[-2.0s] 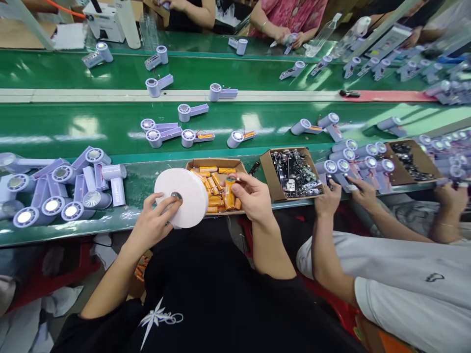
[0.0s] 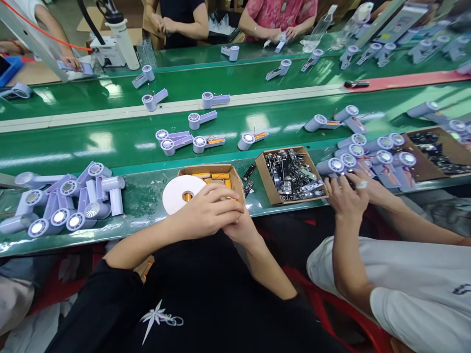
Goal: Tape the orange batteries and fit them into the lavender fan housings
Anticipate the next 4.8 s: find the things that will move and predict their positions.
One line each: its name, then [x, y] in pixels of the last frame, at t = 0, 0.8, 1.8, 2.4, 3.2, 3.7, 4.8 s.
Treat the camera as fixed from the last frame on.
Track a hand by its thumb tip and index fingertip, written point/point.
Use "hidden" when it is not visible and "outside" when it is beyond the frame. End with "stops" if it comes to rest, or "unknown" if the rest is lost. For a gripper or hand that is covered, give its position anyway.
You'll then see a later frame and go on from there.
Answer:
lavender fan housing: [200, 119] [208, 120] [161, 162] [160, 161] [158, 161] [153, 164] [114, 166]
orange battery: [214, 192] [235, 175] [167, 153] [165, 154] [162, 158] [160, 159] [128, 166]
left hand: [231, 216]/[238, 222] [198, 127]/[202, 126] [162, 151]/[163, 153] [163, 150]/[164, 153] [164, 150]/[166, 152] [164, 150]/[166, 152] [179, 209]/[187, 185]
right hand: [241, 199]/[230, 193] [228, 199]/[229, 189] [175, 157]/[175, 143] [176, 158]/[172, 149] [173, 165]/[168, 157] [172, 165]/[170, 157] [214, 219]/[210, 215]

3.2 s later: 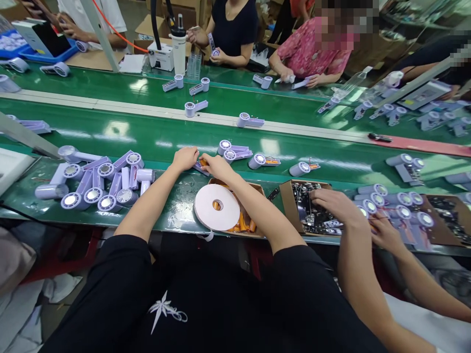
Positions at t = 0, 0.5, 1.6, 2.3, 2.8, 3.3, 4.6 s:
white tape roll: [217, 206] [217, 206] [218, 208] [200, 183] [207, 195] [210, 200] [228, 235]
lavender fan housing: [197, 164] [196, 165] [259, 156] stops
orange battery: [203, 162] [201, 162] [260, 162] stops
orange battery: hidden hidden hidden hidden [236, 197] [254, 196] [318, 189]
left hand: [197, 153]/[196, 155] [197, 153]/[196, 155] [205, 214]/[217, 192] [192, 205]/[201, 189] [192, 214]/[208, 197] [188, 218]/[211, 204] [207, 241]/[229, 231]
right hand: [202, 170]/[199, 160] [201, 169]/[200, 161] [248, 232]/[240, 227] [203, 259]/[209, 265] [244, 206]/[234, 198] [247, 200]/[243, 195] [309, 190]/[301, 182]

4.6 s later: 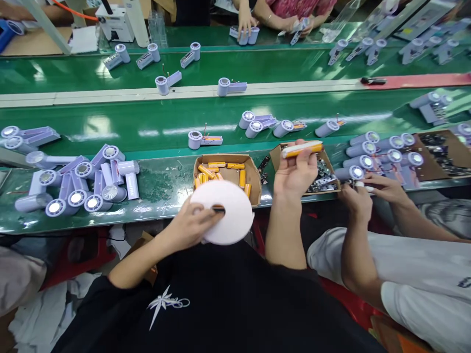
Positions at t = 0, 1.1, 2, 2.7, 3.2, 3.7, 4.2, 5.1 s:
white tape roll: [222, 212] [209, 180] [209, 180] [209, 180] [209, 180] [209, 180] [209, 180] [203, 183]
lavender fan housing: [130, 175] [155, 175] [173, 164] [187, 147] [191, 135] [196, 135] [199, 135] [221, 130]
orange battery: [302, 149] [236, 174] [234, 177] [239, 172] [207, 119] [202, 130] [209, 131] [230, 133]
left hand: [202, 222]/[221, 209] [153, 185]/[151, 180] [171, 175]/[175, 170] [185, 150]/[186, 150] [191, 133]/[192, 135] [197, 133]/[198, 133] [201, 128]/[202, 129] [196, 205]/[196, 187]
right hand: [294, 151]/[286, 145] [232, 181]/[235, 173] [230, 182]/[231, 175] [235, 181]/[235, 170] [204, 129]/[202, 120] [205, 141]/[202, 136] [205, 144]/[202, 140] [207, 219]/[209, 220]

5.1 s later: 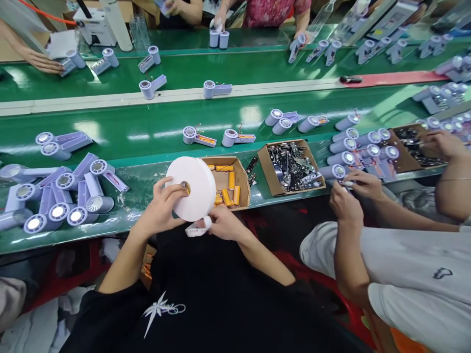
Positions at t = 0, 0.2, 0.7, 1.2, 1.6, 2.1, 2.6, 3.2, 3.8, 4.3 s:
white tape roll: [191, 188] [168, 179] [171, 178] [150, 173] [170, 182] [178, 181] [182, 182] [188, 192] [189, 195] [192, 194]
orange battery: hidden hidden hidden hidden hidden hidden [209, 181] [223, 176] [214, 176] [228, 171]
left hand: [185, 212]/[183, 194] [176, 203]/[172, 188] [173, 203]/[169, 185] [169, 196]/[152, 179] [183, 204]/[170, 183] [187, 206]/[178, 186] [190, 205]/[182, 186] [182, 212]/[189, 195] [178, 214]/[192, 200] [187, 216]/[200, 202]
right hand: [195, 225]/[198, 225] [195, 231]/[189, 232] [186, 231]/[190, 236] [186, 240]/[193, 246] [212, 186]/[212, 181] [208, 183]/[206, 179] [205, 184]/[205, 177] [226, 180]/[228, 175] [221, 187]/[215, 181] [224, 177]/[218, 171]

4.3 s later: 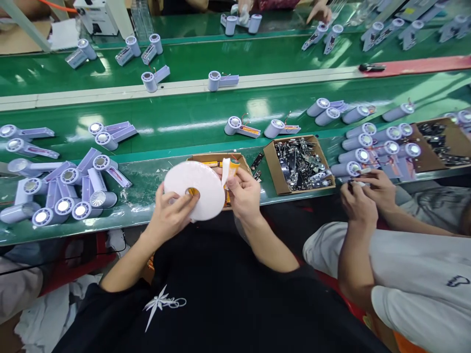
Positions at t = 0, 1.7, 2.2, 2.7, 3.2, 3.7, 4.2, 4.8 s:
white tape roll: [194, 191] [164, 191] stops
lavender fan housing: [114, 136] [114, 136] [174, 131] [208, 127] [197, 131] [207, 130] [207, 132] [217, 140]
orange battery: [231, 169] [209, 191] [229, 163] [215, 117] [210, 127] [208, 134] [214, 137] [221, 139]
left hand: [189, 213]/[202, 200] [160, 144]/[158, 139] unknown
right hand: [227, 175]/[221, 168] [206, 200]/[202, 186] [215, 170]/[218, 155] [207, 127]/[204, 109] [209, 135]/[207, 123] [207, 138]/[201, 132] [205, 137]/[205, 134] [215, 142]/[217, 143]

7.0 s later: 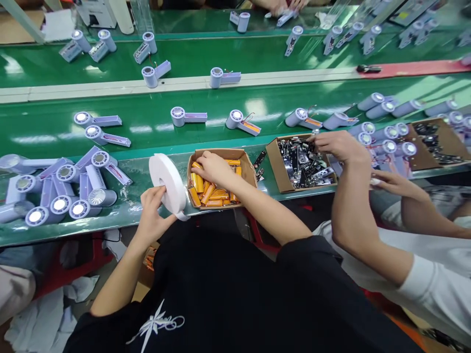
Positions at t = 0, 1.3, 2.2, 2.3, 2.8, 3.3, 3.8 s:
white tape roll: [168, 184] [178, 191] [167, 175] stops
lavender fan housing: [187, 117] [187, 117] [209, 122] [205, 129] [209, 135] [211, 133] [214, 130]
orange battery: [197, 167] [219, 172] [290, 161] [280, 152] [235, 134] [226, 130] hidden
left hand: [178, 210]/[167, 186] [175, 215]/[189, 198] [201, 128]/[204, 128] [197, 133]/[202, 135] [200, 140]/[206, 139] [211, 132]/[211, 133] [216, 126]/[217, 127]
right hand: [195, 166]/[198, 166] [228, 161]/[222, 148] [293, 155]/[299, 151] [285, 147]/[291, 136] [234, 132]/[234, 124] [221, 132]/[220, 122] [214, 140]/[214, 135]

